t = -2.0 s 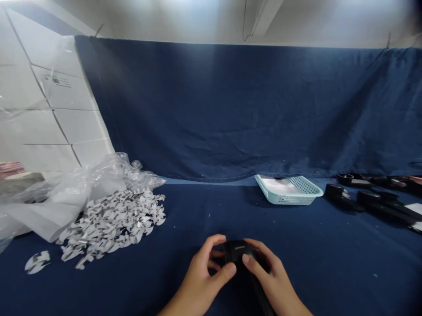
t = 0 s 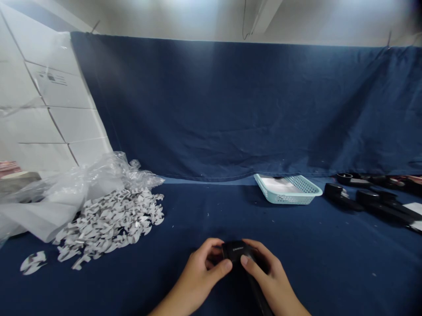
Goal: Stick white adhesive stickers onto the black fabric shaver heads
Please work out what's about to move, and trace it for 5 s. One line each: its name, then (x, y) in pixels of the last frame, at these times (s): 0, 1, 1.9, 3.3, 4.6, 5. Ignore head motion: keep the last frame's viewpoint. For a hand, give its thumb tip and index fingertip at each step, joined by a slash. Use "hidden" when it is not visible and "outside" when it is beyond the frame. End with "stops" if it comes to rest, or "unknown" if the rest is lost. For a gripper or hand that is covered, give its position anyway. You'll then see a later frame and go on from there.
black fabric shaver: (245, 267) (248, 296) (251, 288) (250, 284) (249, 288) (250, 298)
left hand: (234, 268)/(228, 246) outside/(233, 257) (230, 289)/(223, 245) (228, 282)/(225, 249) (234, 296)/(229, 242) outside/(228, 244)
right hand: (242, 255)/(241, 244) (267, 299)/(244, 268) (249, 251)/(237, 291) (244, 248)/(225, 275) (240, 249)/(223, 284) (234, 260)/(224, 268)

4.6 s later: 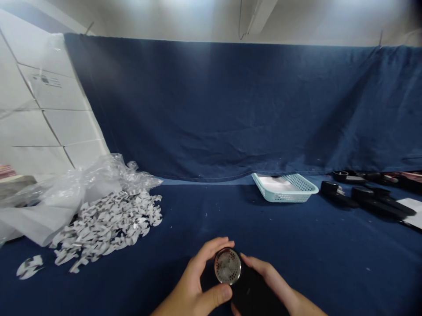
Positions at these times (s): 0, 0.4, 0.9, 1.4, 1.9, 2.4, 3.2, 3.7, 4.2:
black fabric shaver: (245, 286) (247, 296) (248, 305) (246, 300) (243, 301) (242, 308) (245, 311) (251, 279) (238, 267)
left hand: (230, 295)/(226, 241) outside/(225, 243) outside/(242, 275) outside/(240, 262) outside/(240, 272) outside/(246, 297) outside/(247, 289) (230, 265)/(231, 245) outside/(234, 248)
right hand: (237, 248)/(221, 283) (231, 259)/(222, 268) (230, 279)/(216, 284) (237, 265)/(221, 276) (235, 270)/(221, 270) (234, 284)/(219, 293) (233, 277)/(217, 291) (248, 238)/(223, 262) (244, 248)/(243, 231)

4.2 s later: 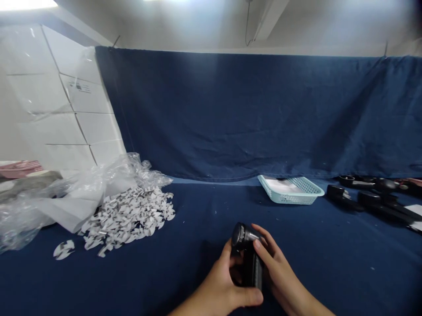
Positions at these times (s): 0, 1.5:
black fabric shaver: (249, 255) (235, 245)
left hand: (264, 303)/(244, 239) (229, 265)/(230, 231)
right hand: (255, 237)/(252, 225) (250, 247)/(243, 233)

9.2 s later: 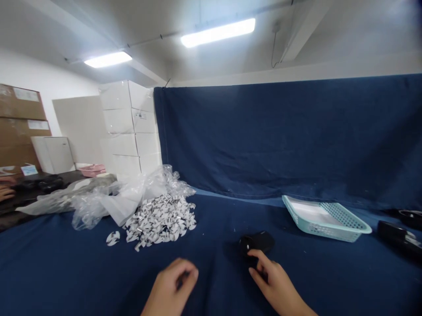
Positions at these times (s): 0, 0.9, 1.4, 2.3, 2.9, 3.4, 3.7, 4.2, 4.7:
small white sticker piece: hidden hidden hidden (193, 237) (208, 235) (220, 233) (228, 232) (226, 229) (217, 226)
right hand: (253, 269)/(248, 257) (254, 269)/(248, 258) (254, 272)/(247, 257) (272, 254)/(263, 235) (271, 258)/(262, 238) (268, 258)/(263, 238) (269, 258)/(263, 239) (267, 256)/(265, 235) (266, 254)/(262, 240)

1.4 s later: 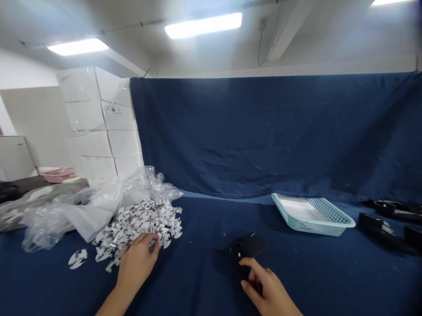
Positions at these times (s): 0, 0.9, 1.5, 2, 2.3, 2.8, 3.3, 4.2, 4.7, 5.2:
small white sticker piece: hidden (177, 249) (195, 245) (209, 242) (217, 240) (215, 237) (205, 233) (210, 231) stops
left hand: (155, 241)/(159, 239) (179, 251)/(183, 235) (226, 239)/(234, 230) (221, 242)/(228, 231) (220, 243)/(224, 236) (220, 241)/(220, 232) (208, 228)/(208, 225) (218, 234)/(216, 230) (216, 230)/(215, 232) (212, 227)/(214, 231)
right hand: (246, 283)/(238, 266) (265, 260)/(255, 239) (263, 264)/(253, 242) (260, 263)/(254, 242) (261, 264)/(255, 243) (259, 262)/(256, 239) (257, 260)/(253, 245) stops

